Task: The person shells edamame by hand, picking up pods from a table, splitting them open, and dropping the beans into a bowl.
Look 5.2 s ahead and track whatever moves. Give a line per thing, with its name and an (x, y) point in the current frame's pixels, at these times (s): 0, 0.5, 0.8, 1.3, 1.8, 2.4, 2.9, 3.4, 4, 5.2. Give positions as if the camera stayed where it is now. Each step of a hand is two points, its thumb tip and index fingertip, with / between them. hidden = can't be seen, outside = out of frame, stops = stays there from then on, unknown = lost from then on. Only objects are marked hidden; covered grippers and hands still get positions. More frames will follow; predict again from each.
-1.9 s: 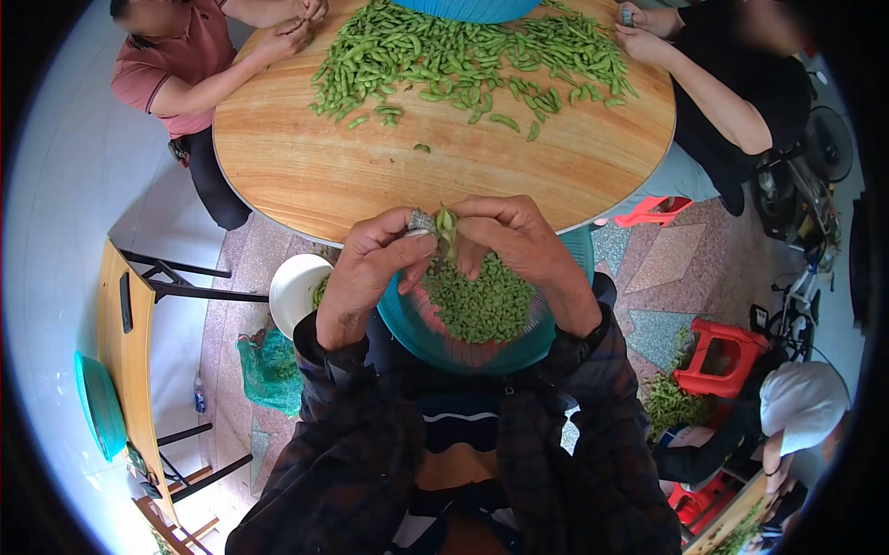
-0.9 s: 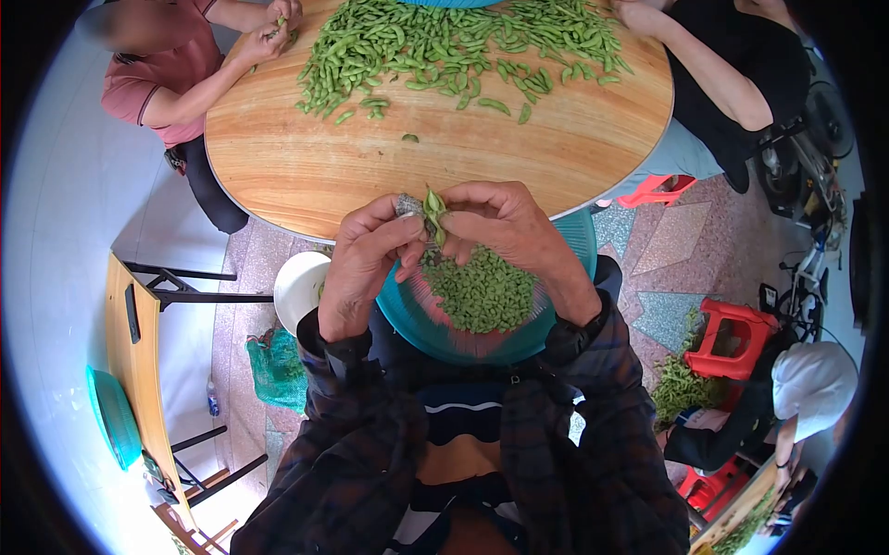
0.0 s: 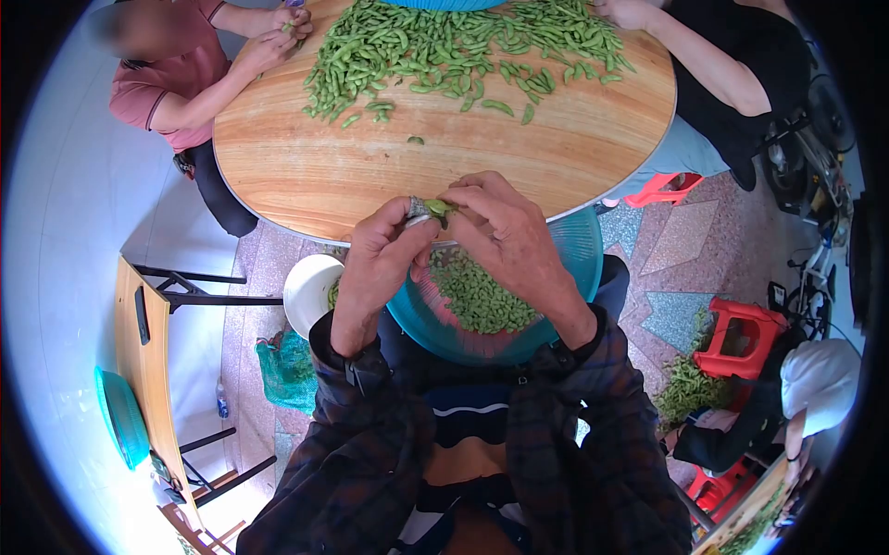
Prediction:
green edamame pod: (436, 208) (443, 218) (449, 218) (451, 217) (453, 221) (471, 224) (475, 225) (475, 223) (473, 227) (476, 247)
right hand: (462, 217)/(454, 196) (466, 221)/(462, 216) (459, 222)/(459, 231) (467, 226)/(466, 211) (481, 232)/(478, 225) (491, 265)/(496, 230) (492, 256)/(489, 231) (495, 256)/(494, 228) (494, 253)/(486, 236) (495, 272)/(485, 262)

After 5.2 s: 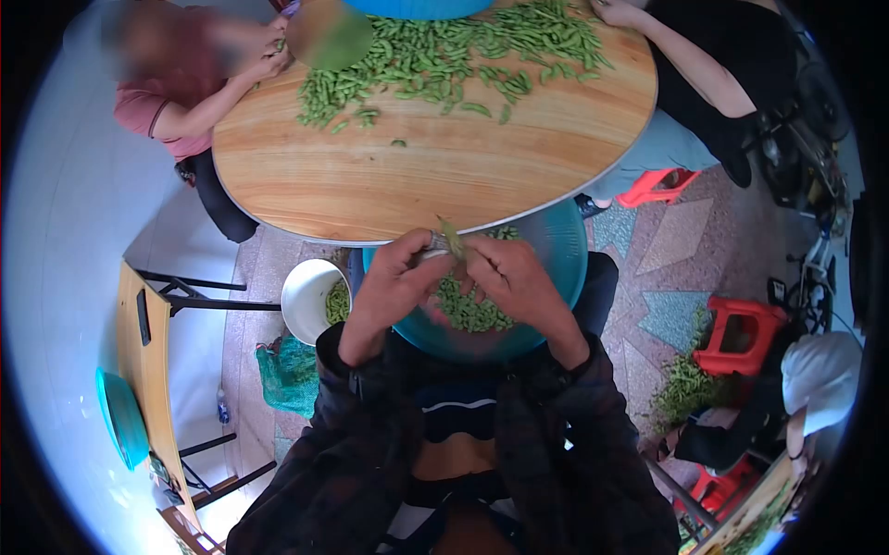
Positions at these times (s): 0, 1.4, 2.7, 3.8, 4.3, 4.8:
green edamame pod: (451, 239) (455, 242) (465, 256) (469, 254) (292, 294) hidden
left hand: (447, 262)/(448, 258) (453, 262)/(449, 262) (455, 277)/(463, 258) (457, 276)/(450, 269) (295, 308)/(298, 310) (293, 298)/(295, 304)
right hand: (469, 261)/(461, 253) (468, 270)/(473, 265) (483, 276)/(475, 290) (498, 271)/(484, 261) (508, 262)/(503, 261) (434, 125)/(433, 115)

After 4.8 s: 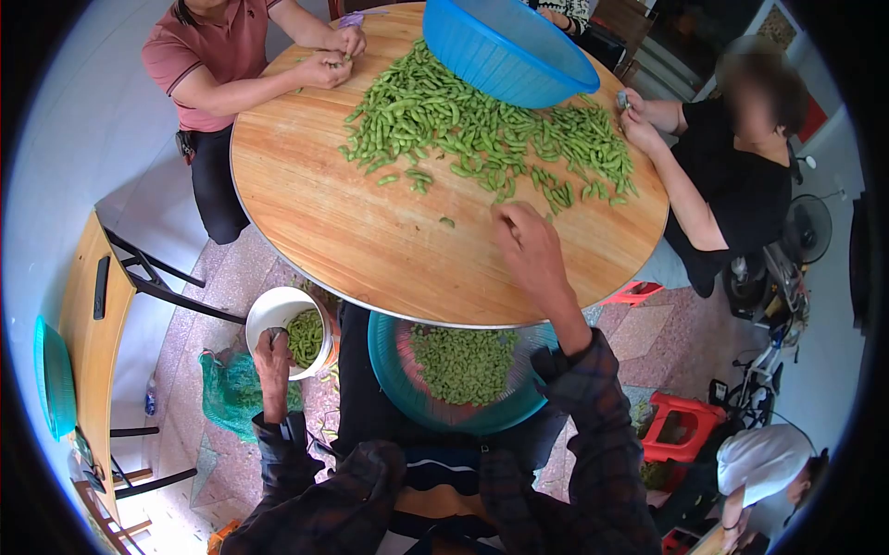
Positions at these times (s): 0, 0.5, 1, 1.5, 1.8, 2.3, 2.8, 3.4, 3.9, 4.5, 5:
green edamame pod: hidden hidden (445, 227) (441, 270) (444, 278) (444, 285) (446, 290) (461, 299) (474, 325) (490, 370) (490, 370)
left hand: (283, 335)/(282, 340) (284, 310)/(286, 309) (412, 266)/(418, 256) (433, 288)/(441, 275) (438, 294)/(445, 282) (438, 299)/(444, 292) (441, 304)/(446, 295) (452, 312)/(454, 309) (458, 330)/(464, 328) (479, 366)/(480, 370) (482, 368)/(482, 374)
right hand: (501, 225)/(501, 213) (467, 173)/(469, 166) (456, 244)/(455, 230) (456, 292)/(455, 267) (461, 297)/(460, 274) (459, 305)/(461, 283) (461, 311)/(463, 285) (476, 312)/(461, 298) (493, 322)/(470, 322) (501, 376)/(495, 354) (499, 372)/(492, 359)

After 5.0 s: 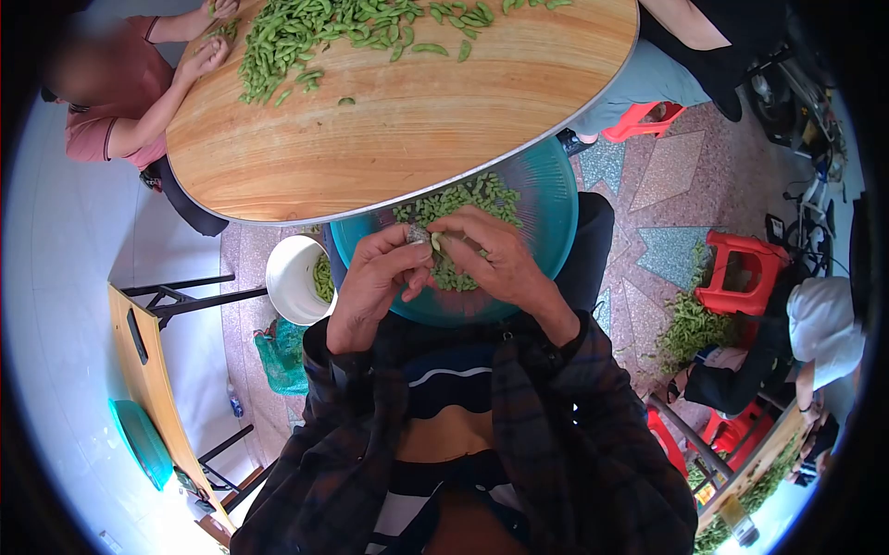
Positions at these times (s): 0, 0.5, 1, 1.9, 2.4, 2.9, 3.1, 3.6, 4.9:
green edamame pod: (436, 244) (443, 249) (434, 247) (306, 260) hidden hidden hidden hidden hidden
left hand: (424, 244)/(428, 252) (427, 249)/(430, 255) (418, 245)/(425, 246) (300, 271)/(306, 276) (252, 297)/(260, 295) (243, 190)/(243, 180) (266, 165)/(263, 156) (260, 164)/(254, 160) (285, 165)/(291, 160)
right hand: (450, 243)/(435, 229) (446, 237)/(431, 241) (445, 249)/(431, 234) (469, 258)/(463, 249) (444, 264)/(446, 258) (346, 92)/(351, 83) (318, 63)/(323, 58) (279, 57)/(277, 48) (336, 124)/(333, 112)

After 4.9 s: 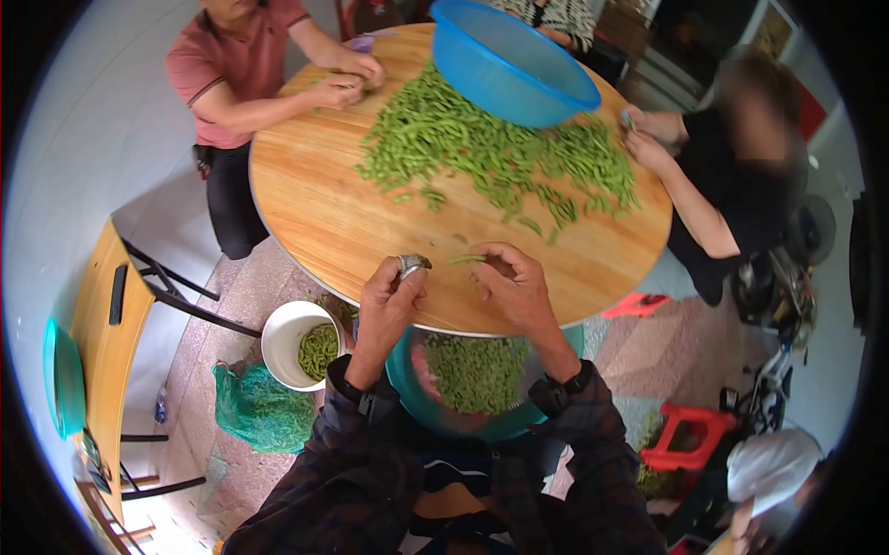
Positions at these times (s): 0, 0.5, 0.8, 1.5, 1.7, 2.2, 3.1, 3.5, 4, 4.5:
green edamame pod: (468, 258) (495, 297) (507, 298) (510, 308) (507, 312) (506, 310) (502, 312) stops
left hand: (421, 273)/(423, 271) (480, 305)/(487, 301) (490, 307)/(497, 306) (496, 316)/(501, 313) (494, 319)/(500, 315) (496, 318)/(501, 315) (492, 317)/(492, 321) stops
right hand: (478, 266)/(472, 253) (510, 311)/(508, 289) (515, 315)/(517, 293) (517, 329)/(520, 307) (514, 332)/(520, 308) (514, 330)/(518, 306) (509, 330)/(506, 306) (506, 327)/(497, 309) (511, 327)/(493, 313) (503, 333)/(502, 307)

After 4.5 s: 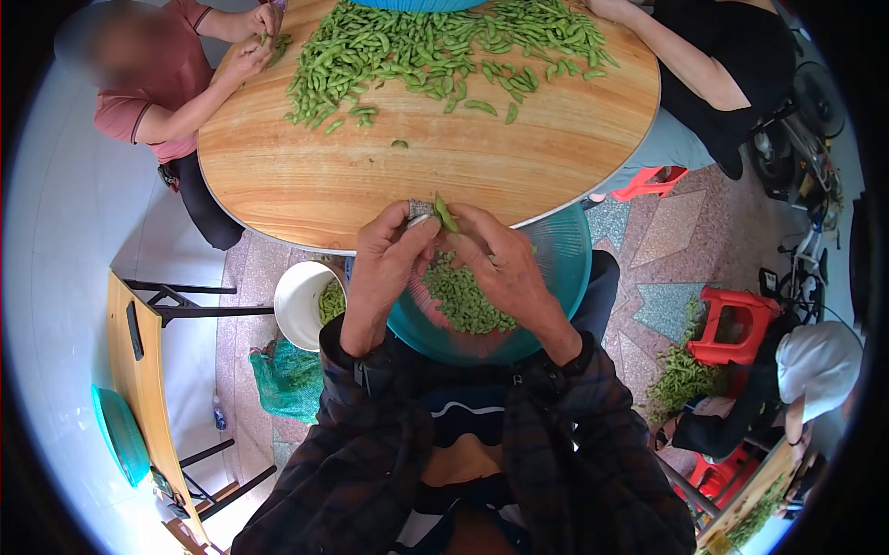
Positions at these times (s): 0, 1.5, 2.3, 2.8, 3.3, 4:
green edamame pod: (444, 214) (462, 236) (456, 232) stops
left hand: (431, 221)/(435, 223) (451, 251)/(443, 246) (447, 237)/(447, 243) (450, 236)/(448, 242) (450, 238)/(447, 245) (441, 232)/(446, 235)
right hand: (457, 238)/(450, 207) (478, 246)/(474, 248) (466, 246)/(452, 229) (468, 244)/(455, 232) (470, 244)/(453, 230) (475, 236)/(461, 229)

